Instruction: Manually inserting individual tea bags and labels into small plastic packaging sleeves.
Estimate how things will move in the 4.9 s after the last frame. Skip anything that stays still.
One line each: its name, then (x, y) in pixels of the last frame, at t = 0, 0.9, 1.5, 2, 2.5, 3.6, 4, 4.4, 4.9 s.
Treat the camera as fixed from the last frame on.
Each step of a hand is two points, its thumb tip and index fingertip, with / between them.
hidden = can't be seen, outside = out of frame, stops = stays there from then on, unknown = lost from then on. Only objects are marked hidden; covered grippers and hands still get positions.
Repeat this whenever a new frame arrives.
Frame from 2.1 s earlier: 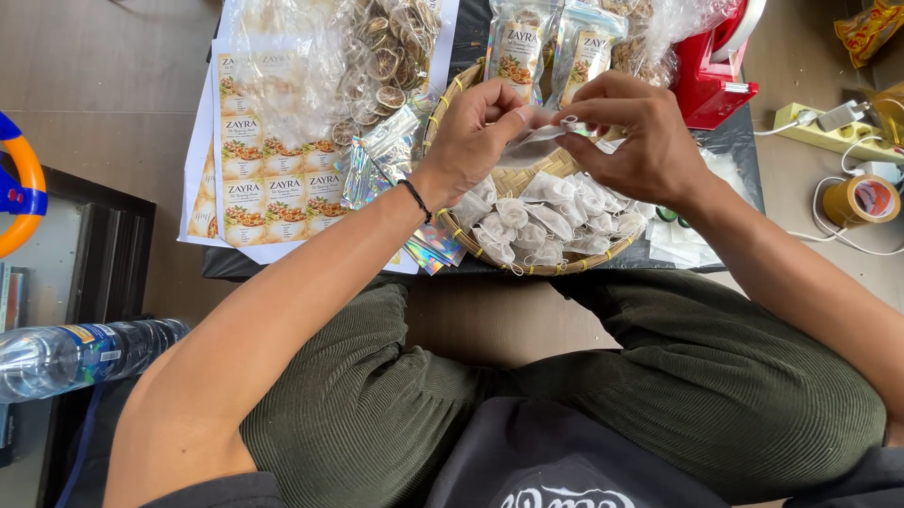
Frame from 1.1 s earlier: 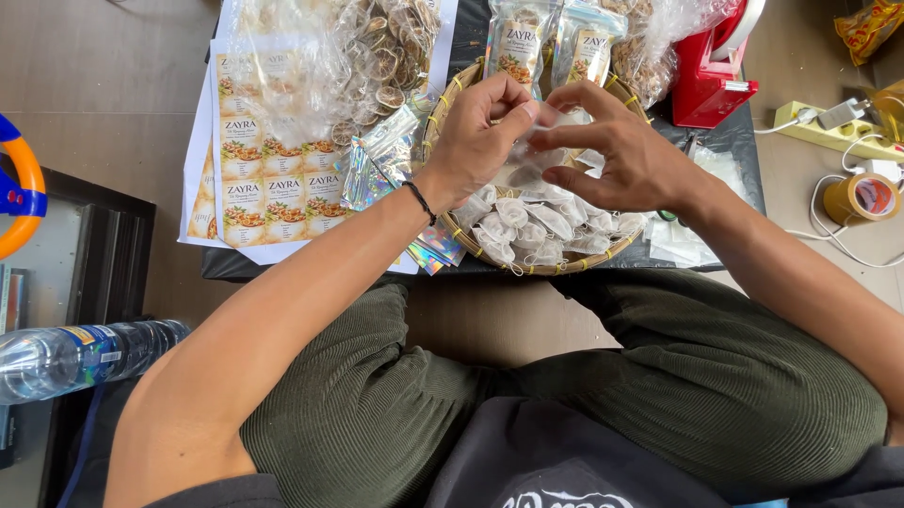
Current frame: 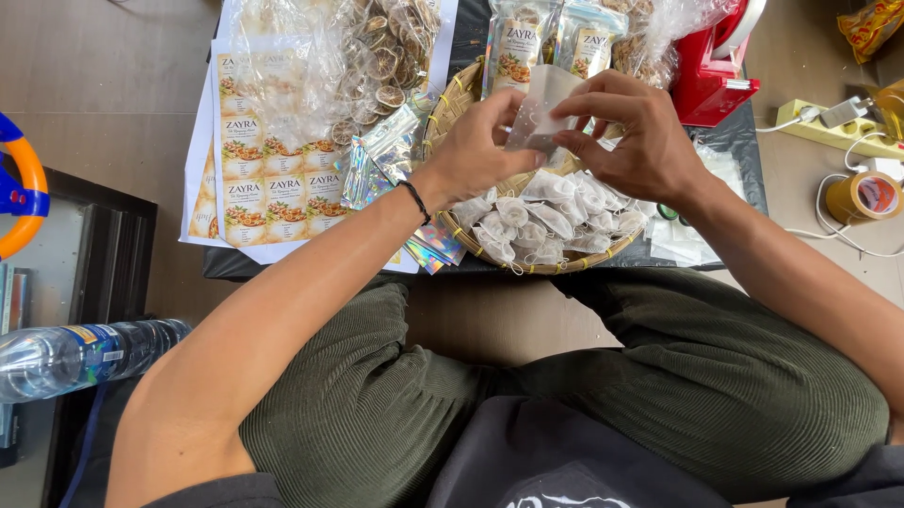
small clear sleeve with tea bag: (542, 113) (539, 125) (545, 118) (561, 117) (557, 124) (558, 127) (555, 130) (547, 136) (530, 141)
dried citrus slice: hidden hidden hidden hidden hidden hidden hidden (542, 133) (523, 126)
large clear plastic bag of dried citrus slices: (346, 63) (346, 63) (346, 63) (346, 63) (353, 62) (344, 57) (365, 67) (331, 56) (331, 56)
left hand: (550, 159)/(543, 118) (549, 162)/(541, 140) (525, 147)/(521, 112) (228, 30)/(239, 9) (312, 111)/(300, 121) (308, 54)/(306, 62) outside (543, 136)/(535, 127) (526, 129)/(524, 125)
right hand: (557, 139)/(552, 117) (550, 152)/(546, 123) (559, 143)/(550, 117) (570, 135)/(565, 103) (569, 142)/(560, 112) (568, 146)/(561, 113) (566, 145)/(562, 114) (562, 149)/(567, 132) (560, 147)/(550, 121)

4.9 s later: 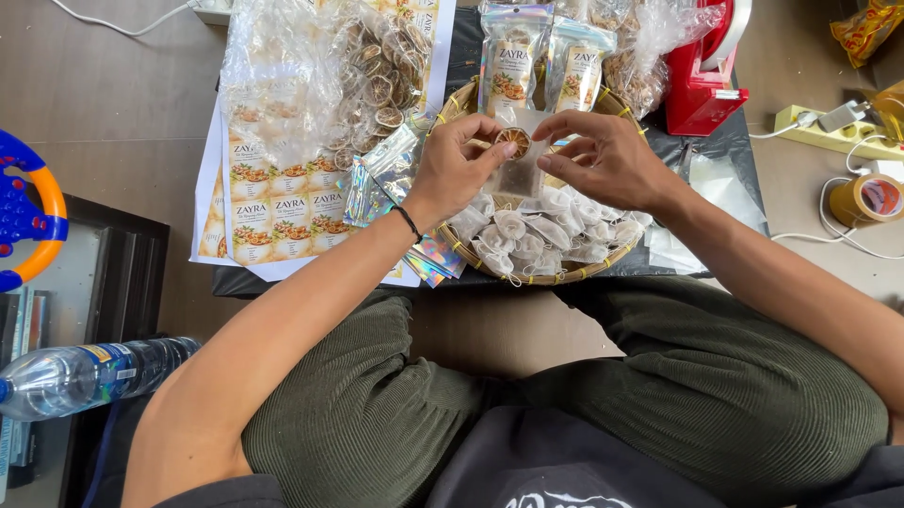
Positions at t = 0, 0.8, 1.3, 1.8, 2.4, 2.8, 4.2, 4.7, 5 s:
left hand: (514, 145)/(512, 141) (516, 142)/(508, 151) (501, 135)/(491, 141) (502, 135)/(492, 144) (498, 138)/(492, 145) (499, 138)/(496, 144) (500, 140)/(494, 148) (505, 142)/(498, 149) (515, 147)/(511, 144)
right hand: (546, 161)/(536, 137) (566, 161)/(560, 162) (669, 473)/(676, 499) (726, 431)/(658, 488) (705, 419)/(733, 435) (739, 421)/(735, 442) (753, 423)/(735, 439) (552, 130)/(539, 113) (535, 142)/(525, 128)

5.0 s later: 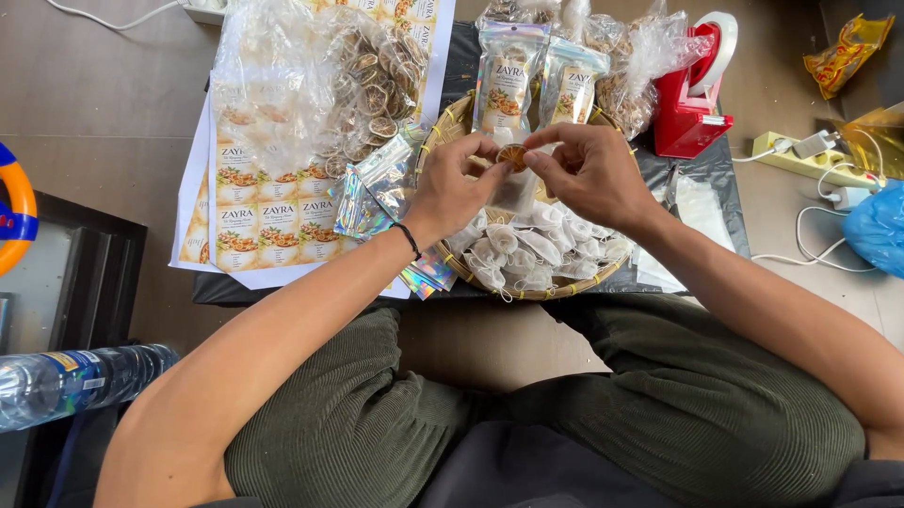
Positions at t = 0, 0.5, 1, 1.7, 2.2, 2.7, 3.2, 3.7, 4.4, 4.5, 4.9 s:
dried citrus slice: (513, 158) (536, 140) (539, 147) (530, 174) (526, 183) (525, 185) (523, 184) (522, 192) stops
left hand: (513, 163)/(509, 160) (512, 174)/(507, 159) (508, 181)/(496, 162) (516, 202)/(511, 162) (515, 207)/(517, 182) (515, 203)/(518, 177) (518, 201)/(523, 177) (519, 201)/(527, 176) (524, 203)/(528, 170) (523, 199)/(528, 171) (514, 184)/(519, 165)
right hand: (534, 159)/(524, 144) (554, 144)/(543, 134) (560, 150)/(545, 132) (548, 168)/(530, 154) (540, 174)/(514, 164) (537, 177)/(517, 166) (538, 179)/(526, 169) (537, 183)/(515, 181) (534, 190)/(523, 188) (534, 193)/(523, 188) (533, 188)/(526, 176)

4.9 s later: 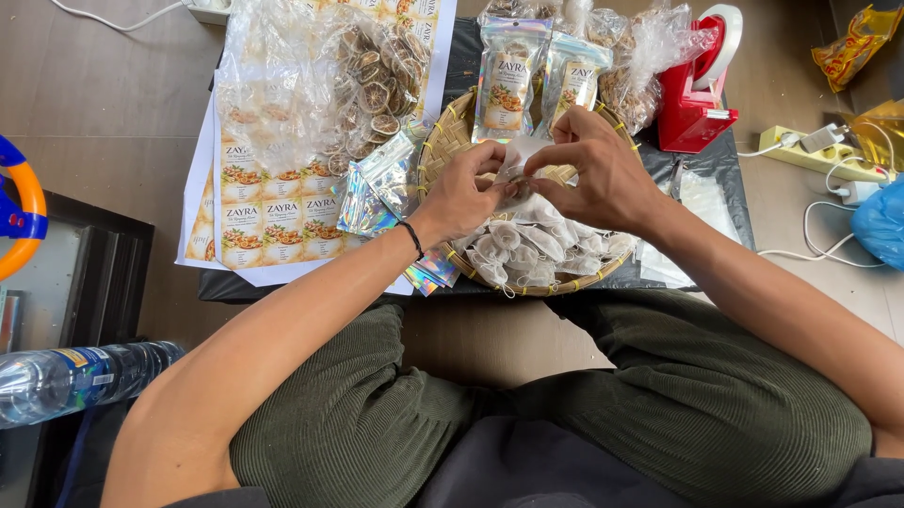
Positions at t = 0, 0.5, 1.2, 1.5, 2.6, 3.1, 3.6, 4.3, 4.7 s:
left hand: (517, 180)/(522, 161) (518, 175)/(521, 159) (522, 175)/(525, 154) (508, 158)/(514, 145) (512, 154)/(515, 157) (507, 156)/(517, 157) (508, 149)/(527, 141) (504, 143)/(516, 143) (498, 158)/(512, 154)
right hand: (537, 183)/(529, 171) (533, 189)/(526, 171) (533, 179)/(531, 176) (538, 172)/(552, 133) (542, 155)/(540, 161) (544, 158)/(538, 144) (551, 148)/(545, 134) (551, 150)/(546, 146) (558, 148)/(545, 144)

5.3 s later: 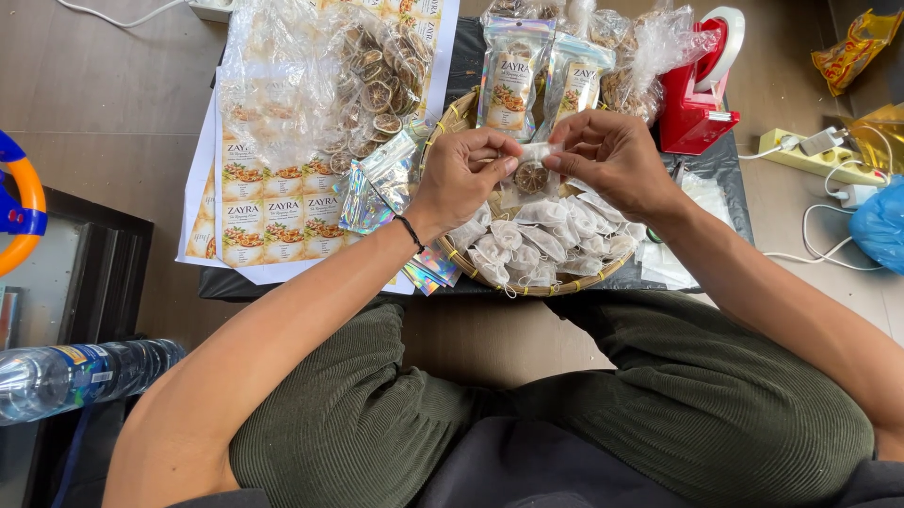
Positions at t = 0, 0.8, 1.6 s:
left hand: (512, 159)/(521, 149) (520, 174)/(521, 147) (521, 175)/(529, 153)
right hand: (546, 162)/(550, 137) (540, 168)/(541, 172) (551, 171)/(547, 179)

